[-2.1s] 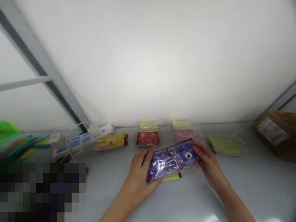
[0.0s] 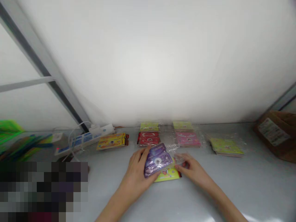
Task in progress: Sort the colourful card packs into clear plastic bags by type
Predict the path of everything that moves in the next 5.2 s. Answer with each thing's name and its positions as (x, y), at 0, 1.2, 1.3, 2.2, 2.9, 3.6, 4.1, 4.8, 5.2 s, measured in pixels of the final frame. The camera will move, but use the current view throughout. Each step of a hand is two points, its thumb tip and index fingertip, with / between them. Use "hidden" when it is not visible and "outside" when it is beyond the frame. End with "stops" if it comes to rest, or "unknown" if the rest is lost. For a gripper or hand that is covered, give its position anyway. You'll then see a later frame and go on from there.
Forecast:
clear plastic bag of card packs: (161, 159) (160, 159) (160, 159) (159, 157) (162, 162) (164, 163) (163, 166) (165, 168) (165, 165)
purple card pack: (158, 160) (157, 160) (157, 160) (156, 158) (158, 162) (160, 164) (156, 167) hidden hidden
lime-green card pack: (168, 175) (169, 174) (169, 174) (196, 140) (187, 159) (187, 160) (181, 164) (164, 169) (163, 166)
left hand: (157, 170)/(152, 146) (157, 171)/(152, 146) (156, 171)/(152, 146) (155, 169)/(151, 145) (155, 173)/(155, 147) (157, 177)/(158, 150) (155, 177)/(161, 155) (159, 179)/(162, 156) (159, 177)/(159, 153)
right hand: (176, 166)/(173, 156) (174, 170)/(171, 160) (174, 169)/(172, 159) (208, 143)/(209, 145) (193, 149)/(195, 151) (194, 148)/(194, 150) (190, 150)/(189, 152) (181, 163)/(177, 162) (186, 153)/(180, 154)

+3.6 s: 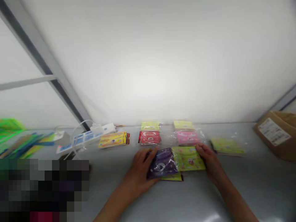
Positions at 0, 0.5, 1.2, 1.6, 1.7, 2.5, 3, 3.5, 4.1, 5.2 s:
clear plastic bag of card packs: (166, 162) (165, 164) (167, 166) (166, 164) (164, 161) (162, 158) (160, 156) (160, 155) (161, 159) (165, 163)
lime-green card pack: (189, 158) (183, 162) (165, 167) (163, 164) (161, 162) (159, 160) (158, 157) (157, 156) (158, 160) (161, 163)
lime-green card pack: (171, 177) (171, 177) (171, 177) (171, 177) (171, 177) (172, 172) (183, 169) (189, 162) (199, 144) (191, 153)
left hand: (158, 175)/(160, 149) (157, 175)/(163, 153) (160, 177)/(163, 154) (160, 175)/(161, 152) (159, 172)/(158, 149) (157, 170)/(156, 147) (157, 167)/(154, 145) (156, 166)/(153, 145) (158, 169)/(155, 147) (160, 173)/(159, 151)
right hand: (195, 147)/(195, 149) (191, 149)/(190, 151) (182, 161)/(178, 160) (187, 152)/(181, 153) (191, 148)/(186, 149) (178, 166)/(177, 160) (187, 155)/(189, 160) (194, 149)/(198, 156) (213, 142)/(213, 147) (201, 144)/(203, 148)

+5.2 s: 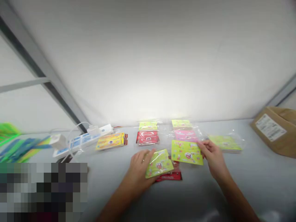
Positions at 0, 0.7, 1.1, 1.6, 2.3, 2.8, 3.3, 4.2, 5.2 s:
clear plastic bag of card packs: (162, 163) (163, 163) (165, 165) (163, 164) (164, 164) (166, 167) (166, 166) (158, 153) (155, 151)
lime-green card pack: (187, 152) (187, 153) (192, 159) (192, 157) (190, 159) (173, 165) (163, 167) (156, 155) (153, 153)
red card pack: (171, 175) (171, 175) (171, 175) (171, 175) (171, 175) (171, 175) (171, 175) (169, 170) (178, 165)
left hand: (158, 173)/(156, 151) (160, 174)/(158, 150) (160, 177)/(159, 152) (158, 176)/(158, 152) (159, 176)/(158, 152) (160, 181)/(162, 155) (160, 180)/(162, 155) (156, 164)/(149, 144) (154, 162)/(147, 144)
right hand: (198, 143)/(200, 147) (197, 144)/(198, 148) (198, 145)/(201, 148) (199, 144)/(201, 147) (196, 145)/(196, 149) (184, 155)/(182, 151) (180, 164)/(171, 160) (177, 167)/(174, 155) (184, 152)/(186, 155)

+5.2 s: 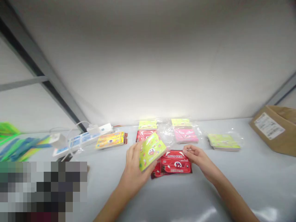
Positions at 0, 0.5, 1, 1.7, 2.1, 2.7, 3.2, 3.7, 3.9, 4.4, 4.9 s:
clear plastic bag of card packs: (154, 149) (157, 152) (161, 156) (164, 161) (163, 161) (163, 162) (165, 164) (164, 164) (164, 165) (164, 162) (160, 157)
lime-green card pack: (152, 151) (155, 153) (158, 157) (159, 162) (157, 162) (154, 166) (151, 171) hidden hidden hidden hidden
red card pack: (176, 162) (201, 162) (194, 150) (185, 156) (182, 154) (174, 160) (170, 163) (161, 165) (161, 165) (160, 163) (156, 158)
left hand: (153, 160)/(146, 142) (154, 162)/(149, 144) (156, 166)/(153, 146) (158, 174)/(158, 149) (158, 173)/(157, 148) (158, 175)/(158, 152) (157, 176)/(158, 153) (158, 177)/(160, 153) (159, 177)/(160, 153) (158, 176)/(158, 151) (156, 169)/(153, 146)
right hand: (183, 151)/(185, 153) (197, 142)/(196, 143) (198, 141)/(197, 141) (192, 143)/(188, 145) (193, 143)/(187, 146) (188, 148)/(184, 150) (183, 152)/(181, 153) (179, 158)/(173, 158) (179, 157)/(173, 156) (187, 147)/(185, 149) (180, 156)/(177, 151)

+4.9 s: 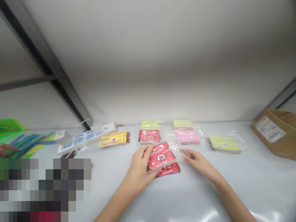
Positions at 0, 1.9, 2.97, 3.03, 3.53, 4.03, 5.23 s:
red card pack: (169, 169) (170, 174) (174, 178) (174, 178) (181, 173) (191, 153) (193, 142)
left hand: (159, 167)/(156, 145) (160, 167)/(157, 145) (159, 165)/(155, 144) (158, 164)/(154, 143) (156, 162)/(151, 142) (158, 164)/(153, 143) (159, 166)/(155, 144)
right hand: (183, 155)/(179, 152) (174, 167)/(172, 157) (175, 165)/(176, 159) (176, 164)/(176, 159) (184, 155)/(185, 156) (194, 146)/(190, 141) (201, 142)/(203, 150)

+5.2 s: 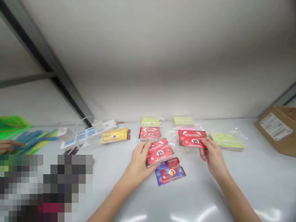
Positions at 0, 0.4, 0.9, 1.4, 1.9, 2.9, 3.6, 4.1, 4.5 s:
clear plastic bag of card packs: (161, 151) (163, 153) (163, 152) (162, 152) (165, 155) (166, 156) stops
red card pack: (192, 139) (188, 145) (186, 143) (183, 144) (177, 152) (167, 156) stops
left hand: (159, 162)/(155, 141) (159, 165)/(156, 142) (159, 165)/(156, 142) (159, 162)/(155, 141) (161, 167)/(158, 143) (160, 168)/(158, 144) stops
right hand: (201, 139)/(204, 147) (195, 142)/(199, 149) (195, 141)/(198, 150) (193, 142)/(193, 150) (186, 148)/(186, 157) (181, 154)/(175, 154) (182, 152)/(176, 145) (182, 154)/(174, 148) (180, 155)/(173, 149)

